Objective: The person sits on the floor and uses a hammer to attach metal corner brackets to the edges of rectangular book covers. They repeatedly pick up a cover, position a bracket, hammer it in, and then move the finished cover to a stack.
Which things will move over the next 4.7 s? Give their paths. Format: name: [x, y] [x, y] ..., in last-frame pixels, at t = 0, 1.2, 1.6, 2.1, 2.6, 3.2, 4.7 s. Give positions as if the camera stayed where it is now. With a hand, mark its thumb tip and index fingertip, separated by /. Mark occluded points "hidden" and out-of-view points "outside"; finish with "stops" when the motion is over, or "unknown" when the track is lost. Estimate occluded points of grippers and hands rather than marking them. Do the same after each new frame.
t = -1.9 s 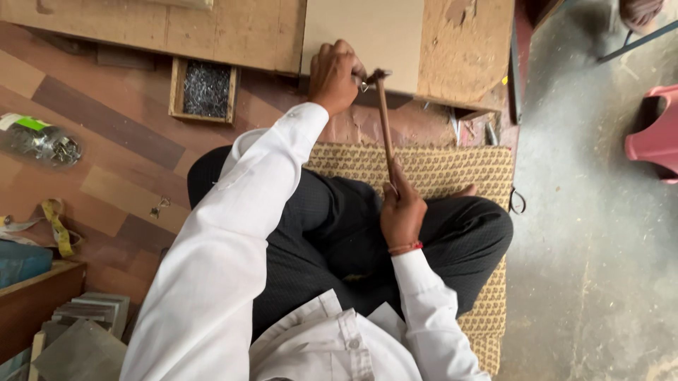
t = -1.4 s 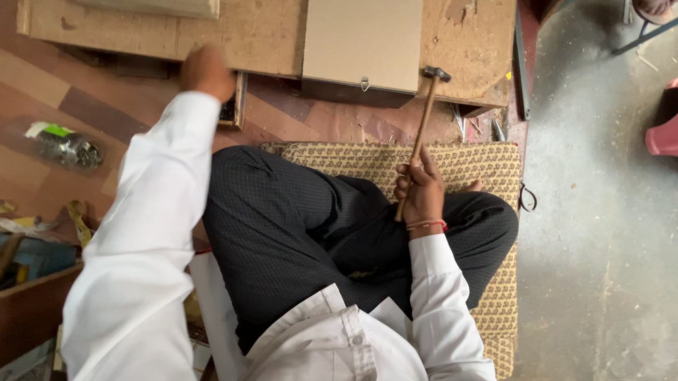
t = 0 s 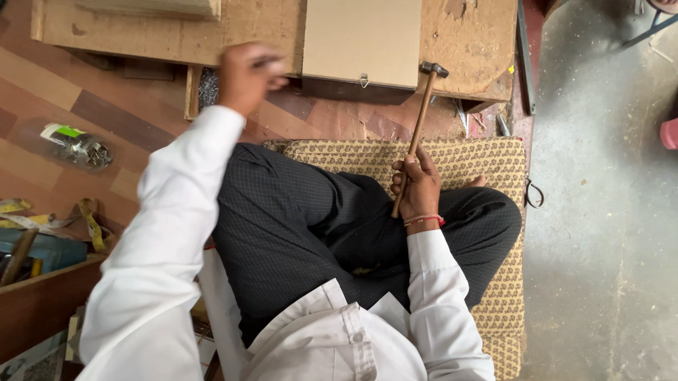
small wooden-handled hammer: [420, 127] [418, 131] [418, 122] [395, 119] [402, 123] [408, 107] [405, 109]
left hand: [276, 63]/[281, 61] [357, 79]/[360, 80] [360, 80]/[364, 84] [362, 81]/[367, 82] [363, 80]/[367, 82] [357, 79]/[367, 76] [362, 73]/[363, 87]
right hand: [410, 159]/[414, 142] [406, 167]/[411, 149] [400, 176]/[418, 152] [396, 181]/[407, 156] [398, 181]/[411, 158] stops

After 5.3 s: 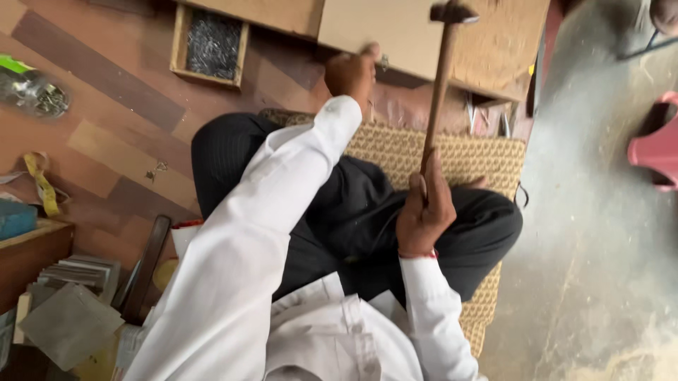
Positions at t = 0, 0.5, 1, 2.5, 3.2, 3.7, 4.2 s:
small wooden-handled hammer: [439, 90] [418, 106] [451, 118] [415, 91] [421, 93] [421, 84] [440, 114]
tan rectangular cover board: [386, 30] [386, 30] outside [394, 8] [395, 16] [394, 13] outside
left hand: [376, 45]/[372, 70] [376, 44]/[372, 64] [379, 47]/[376, 57] [359, 37]/[352, 13] [361, 33]/[359, 25] [359, 34]/[357, 25] [356, 19]/outside
right hand: [416, 173]/[426, 153] [408, 167]/[422, 143] [429, 150]/[439, 131] [410, 162]/[422, 138] [414, 163]/[428, 142] [408, 164]/[415, 140] [431, 145]/[437, 126]

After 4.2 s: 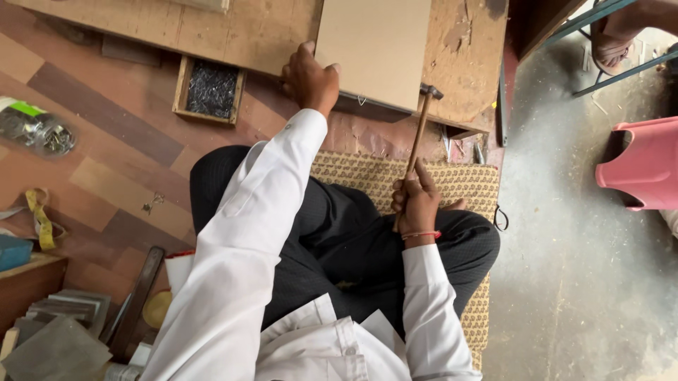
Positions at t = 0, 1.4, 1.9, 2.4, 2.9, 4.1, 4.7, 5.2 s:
small wooden-handled hammer: [416, 146] [453, 142] stops
tan rectangular cover board: [373, 48] [413, 109] outside hidden hidden hidden hidden hidden
tan rectangular cover board: hidden outside outside outside outside outside [321, 3] outside
left hand: [337, 68]/[311, 42] [374, 122]/[382, 118] outside [383, 87]/[390, 64] outside outside [244, 7]/[275, 5] [308, 44]/[316, 21]
right hand: [411, 175]/[416, 158] [489, 152]/[463, 134] [449, 152]/[437, 145] [445, 145]/[435, 139] [382, 165]/[413, 129] [407, 127]/[418, 118] [405, 132]/[411, 123] [401, 133]/[408, 123]

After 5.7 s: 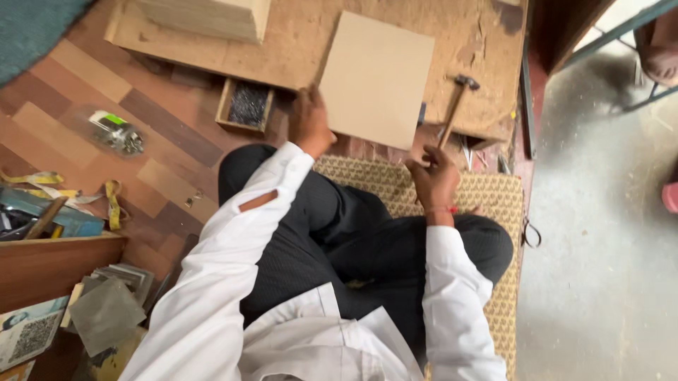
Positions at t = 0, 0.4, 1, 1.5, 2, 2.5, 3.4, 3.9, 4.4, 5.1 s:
tan rectangular cover board: [375, 79] [384, 71] [385, 71] [383, 52] [378, 64] stops
small metal bracket: hidden hidden hidden hidden hidden hidden hidden hidden [217, 136] [353, 181]
left hand: [335, 134]/[320, 86] [330, 105]/[329, 91] [334, 105]/[337, 101] [335, 97]/[330, 74] [217, 168]/[208, 154] [166, 143]/[131, 135] [180, 170]/[169, 151] [175, 155]/[175, 143] [212, 143]/[212, 139] [349, 180]/[355, 176]
right hand: [408, 161]/[425, 146] [418, 132]/[422, 123] [425, 123]/[427, 111] [420, 117]/[432, 103] [366, 181]/[362, 168] [376, 181]/[371, 167] [367, 183]/[368, 173] [366, 181]/[368, 171] [357, 174]/[357, 166] [365, 181]/[360, 181]

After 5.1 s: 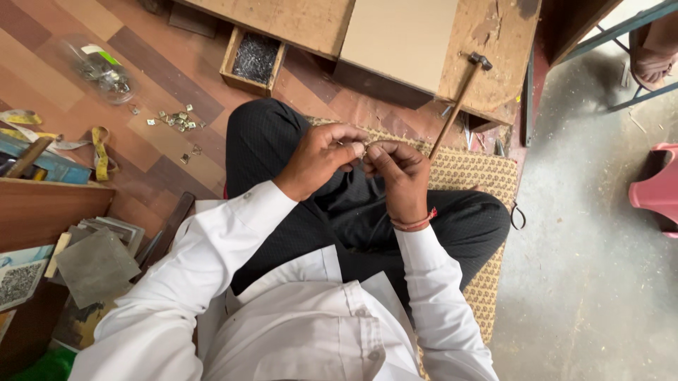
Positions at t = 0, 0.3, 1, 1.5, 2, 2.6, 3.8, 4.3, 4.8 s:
small metal bracket: [363, 149] [369, 157] [365, 166] hidden hidden [395, 142] [393, 91] hidden hidden
left hand: [360, 148]/[366, 144] [364, 155]/[361, 156] [364, 163]/[359, 161] [363, 170]/[355, 174] [370, 157]/[367, 160] [254, 76]/[252, 69] [322, 59]/[324, 55] [372, 99]/[384, 95] [371, 104]/[383, 96]
right hand: [376, 150]/[370, 150] [378, 158]/[372, 159] [370, 168]/[368, 168] [372, 171]/[369, 171] [375, 167]/[371, 166] [398, 145]/[393, 145] [395, 92]/[393, 93] [397, 95]/[392, 96] [395, 97]/[389, 102]

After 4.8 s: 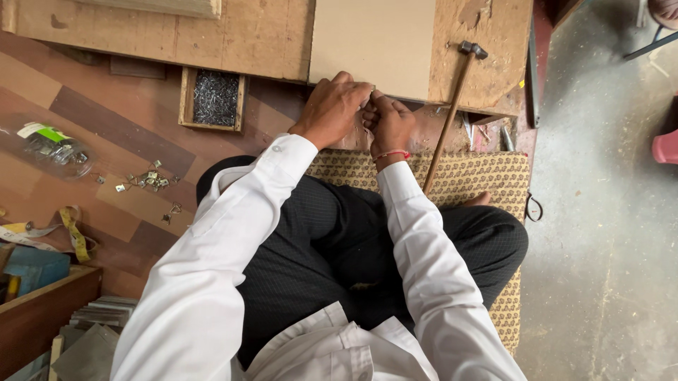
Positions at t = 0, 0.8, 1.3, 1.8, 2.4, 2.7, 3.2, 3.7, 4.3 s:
small wooden-handled hammer: [451, 114] [451, 114] [451, 114] [451, 114] [453, 101] [450, 107] [392, 138] [407, 121] [387, 137]
left hand: [352, 106]/[363, 95] [364, 82]/[364, 84] [362, 84]/[363, 88] [362, 87]/[362, 91] [361, 86]/[364, 90] stops
right hand: [378, 91]/[372, 99] [374, 94]/[369, 101] [373, 94]/[367, 102] [371, 94]/[367, 101] [427, 111]/[439, 105] [430, 154]/[428, 142] [401, 196]/[413, 169] [402, 195]/[417, 170] [399, 193]/[410, 168]

